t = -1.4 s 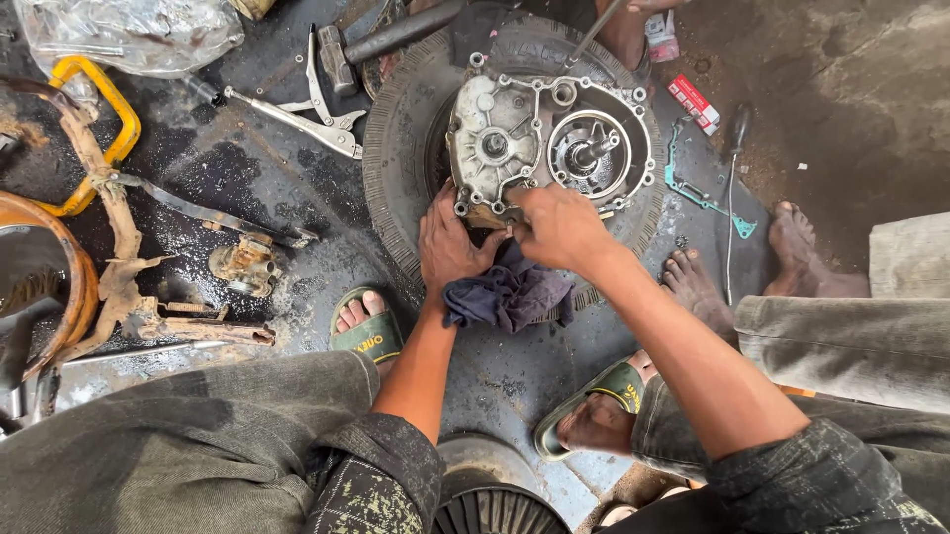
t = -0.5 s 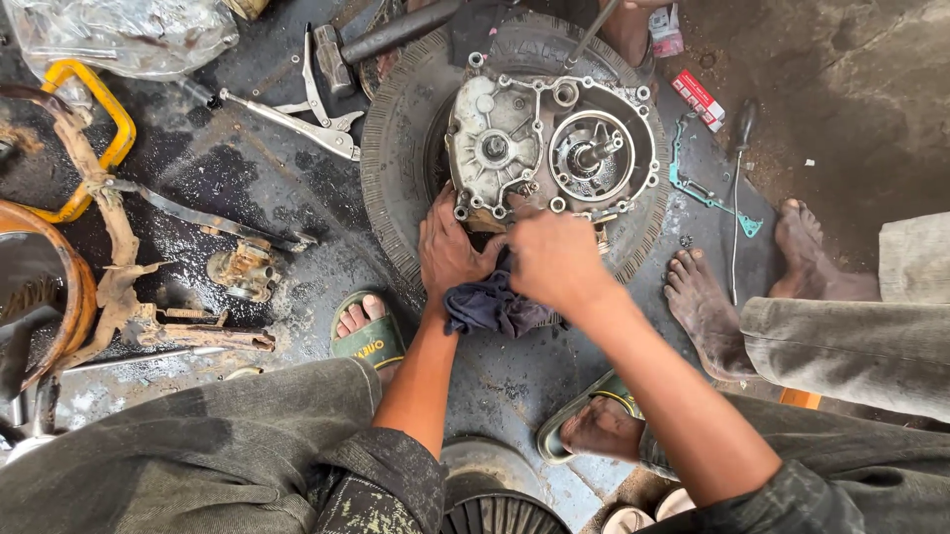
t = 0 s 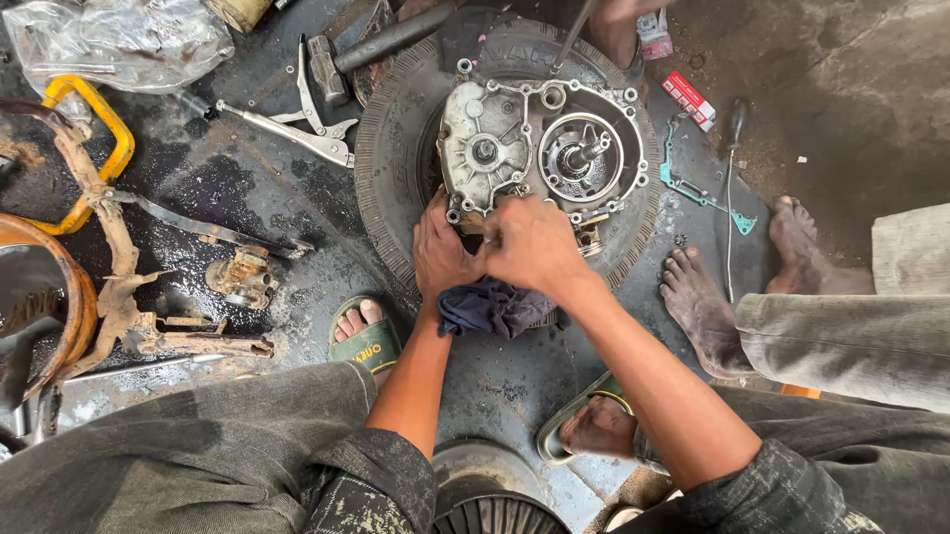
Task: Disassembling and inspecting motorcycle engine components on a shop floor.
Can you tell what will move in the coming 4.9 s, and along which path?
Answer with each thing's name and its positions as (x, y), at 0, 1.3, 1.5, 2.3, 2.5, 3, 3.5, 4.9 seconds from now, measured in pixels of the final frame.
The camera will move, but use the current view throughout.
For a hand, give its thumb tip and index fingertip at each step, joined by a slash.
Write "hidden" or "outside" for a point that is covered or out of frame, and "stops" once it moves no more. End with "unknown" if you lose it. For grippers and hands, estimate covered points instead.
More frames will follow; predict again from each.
dark purple rag: (496, 307) (511, 290) (513, 288) (503, 300) stops
left hand: (495, 230)/(446, 189) (512, 237)/(447, 190) stops
right hand: (497, 249)/(495, 242) (473, 342)/(482, 314) (456, 322)/(473, 305) (599, 220)/(595, 206) (597, 222)/(594, 207) (601, 217)/(593, 205) (604, 219)/(597, 208) (598, 228)/(605, 217)

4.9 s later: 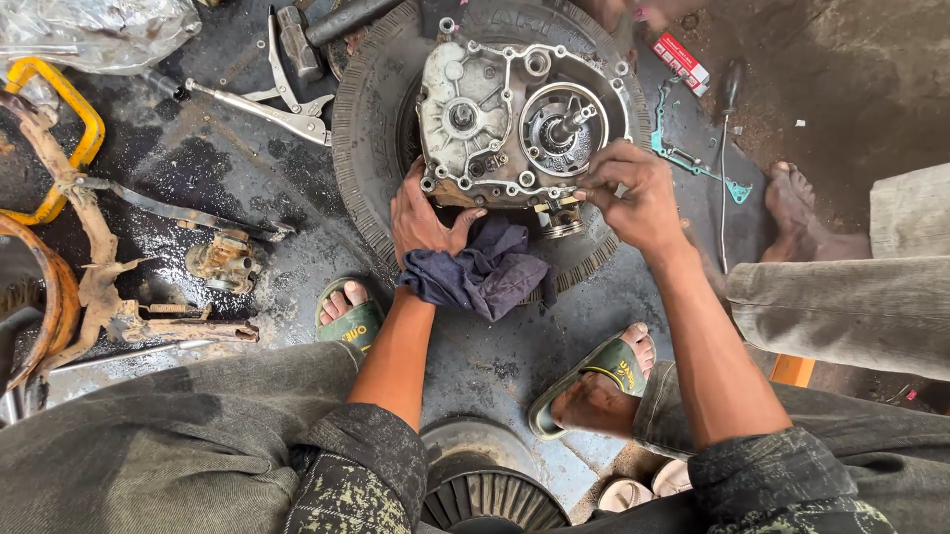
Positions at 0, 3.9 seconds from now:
metal engine crankcase: (524, 123) (503, 137)
left hand: (490, 209)/(420, 159) (469, 174)/(400, 132)
right hand: (579, 197)/(585, 185) (598, 118)/(613, 111)

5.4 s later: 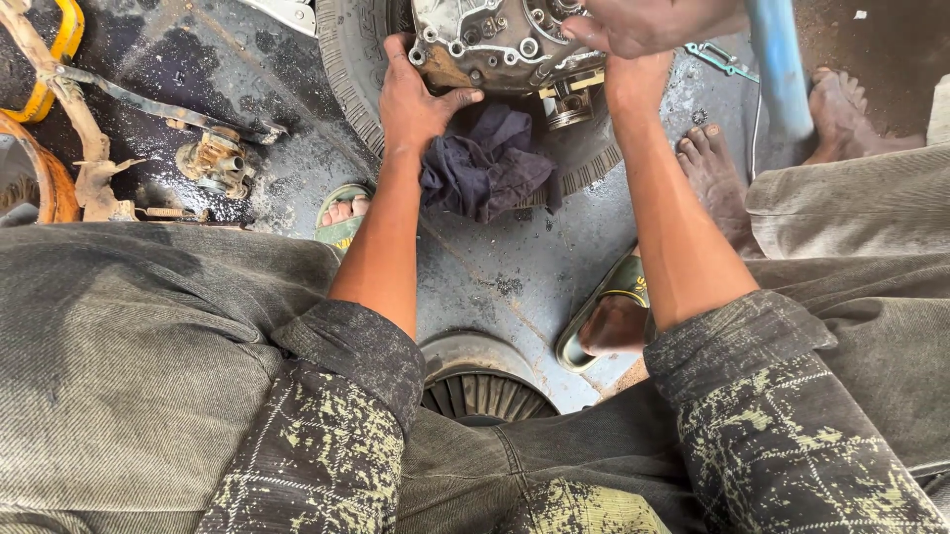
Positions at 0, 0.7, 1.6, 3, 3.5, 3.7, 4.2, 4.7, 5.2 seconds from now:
metal engine crankcase: (512, 36) (497, 37) (503, 30) (499, 35) (444, 58) (440, 58) (505, 30) (515, 30) (512, 33)
right hand: (605, 14)/(613, 11) (603, 15)/(610, 4) (588, 58)/(654, 30) (541, 135)/(596, 93) (547, 132)/(584, 88) (555, 135)/(582, 110) (553, 133)/(610, 100) (551, 135)/(601, 96) (537, 116)/(606, 77)

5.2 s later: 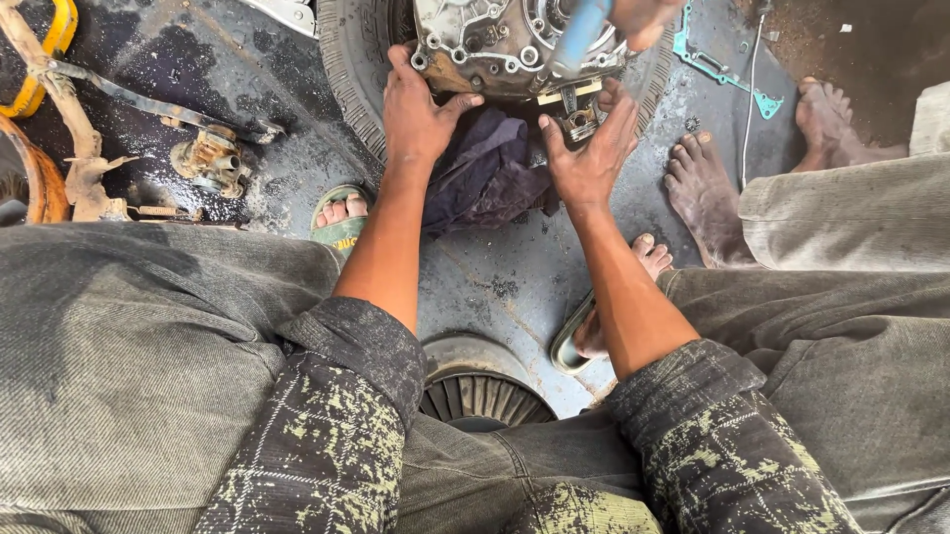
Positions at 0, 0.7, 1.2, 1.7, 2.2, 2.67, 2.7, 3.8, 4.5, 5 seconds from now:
dark purple rag: (484, 174) (469, 169) (485, 173) (489, 176) (477, 180) (478, 178) (478, 178) (463, 182) (473, 186) (447, 174)
metal engine crankcase: (517, 37) (522, 42) (523, 38) (508, 37) (530, 38) (535, 48) (534, 48) (531, 41) (527, 45) (529, 50)
left hand: (482, 100)/(413, 47) (480, 100)/(413, 50) (481, 102)/(414, 51) (486, 105)/(416, 51) (483, 100)/(414, 52) (484, 103)/(416, 59) (484, 104)/(417, 63) (459, 109)/(415, 58) (451, 102)/(413, 59) (427, 105)/(413, 85)
right hand: (539, 121)/(609, 83) (490, 173)/(498, 154) (528, 111)/(540, 102) (539, 103)/(550, 100) (520, 129)/(532, 143) (527, 107)/(529, 108) (524, 105)/(529, 104) (493, 114)/(495, 136) (496, 125)/(512, 129) (450, 150)/(442, 117)

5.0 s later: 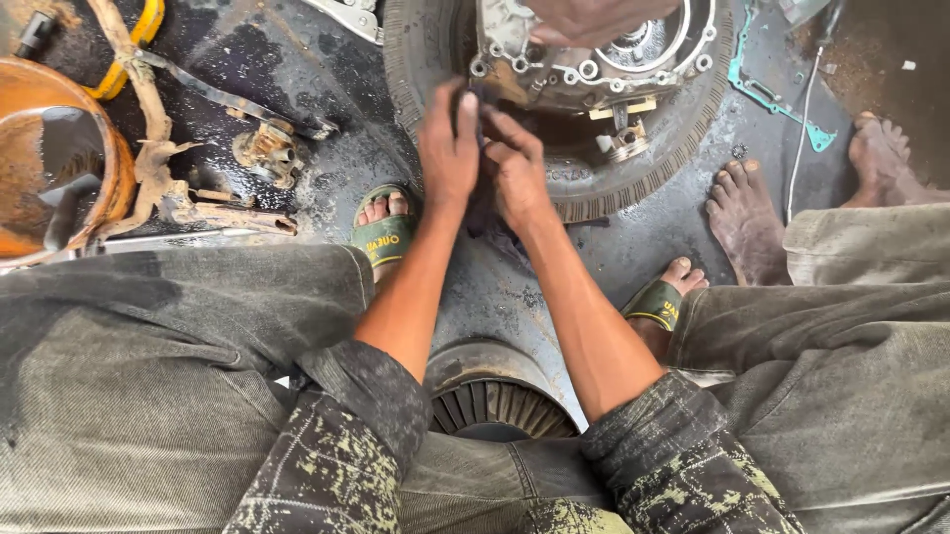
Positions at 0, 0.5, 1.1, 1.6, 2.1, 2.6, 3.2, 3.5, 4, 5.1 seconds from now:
dark purple rag: (484, 171) (456, 157) (495, 155) (500, 198) (508, 215) (479, 201) (508, 168) (516, 215) (546, 189) (539, 187)
metal engine crankcase: (591, 49) (591, 49) (591, 49) (591, 49) (591, 49) (591, 49) (591, 49) (591, 49) (568, 36) (557, 75)
left hand: (470, 99)/(458, 78) (416, 91)/(439, 106) (503, 134)/(481, 115) (500, 196)/(499, 175) (503, 198)/(502, 163) (433, 128)/(443, 118) (480, 140)/(502, 159) (483, 112)/(457, 70) (482, 114)/(459, 67) (459, 114)/(442, 67)
right hand: (490, 146)/(483, 111) (457, 145)/(462, 122) (495, 138)/(496, 128) (495, 143)/(494, 131) (500, 150)/(497, 152) (469, 163)/(461, 156) (489, 144)/(502, 129) (527, 134)/(530, 143) (596, 91)/(608, 105) (585, 89)/(596, 93)

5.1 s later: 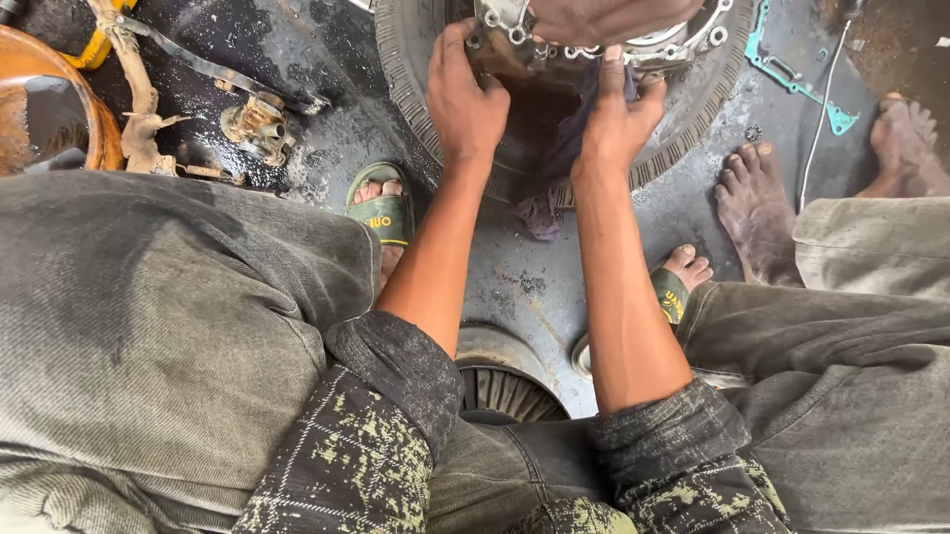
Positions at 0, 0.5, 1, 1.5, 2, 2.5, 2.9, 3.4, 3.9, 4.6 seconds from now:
dark purple rag: (561, 156) (560, 149) (559, 154) (566, 147) (567, 144) (565, 147) (565, 149) (571, 160) (676, 127) (653, 137)
metal engine crankcase: (594, 30) (591, 33) (575, 38) (589, 45) (600, 35) (601, 24) (604, 19) (617, 12) outside outside
left hand: (483, 75)/(469, 22) (482, 69)/(466, 15) (488, 67)/(467, 13) (486, 67)/(461, 14) (489, 67)/(475, 15) (485, 72)/(470, 17) (483, 77)/(468, 19) (478, 43)/(478, 44) (472, 41)/(466, 26) (480, 38)/(474, 28)
right hand: (617, 51)/(625, 57) (617, 43)/(624, 53) (612, 56)/(628, 51) (619, 40)/(624, 59) (621, 41)/(625, 55) (619, 44)/(624, 52) (620, 48)/(630, 54) (621, 60)/(632, 60) (796, 35)/(774, 48) outside/(726, 4)

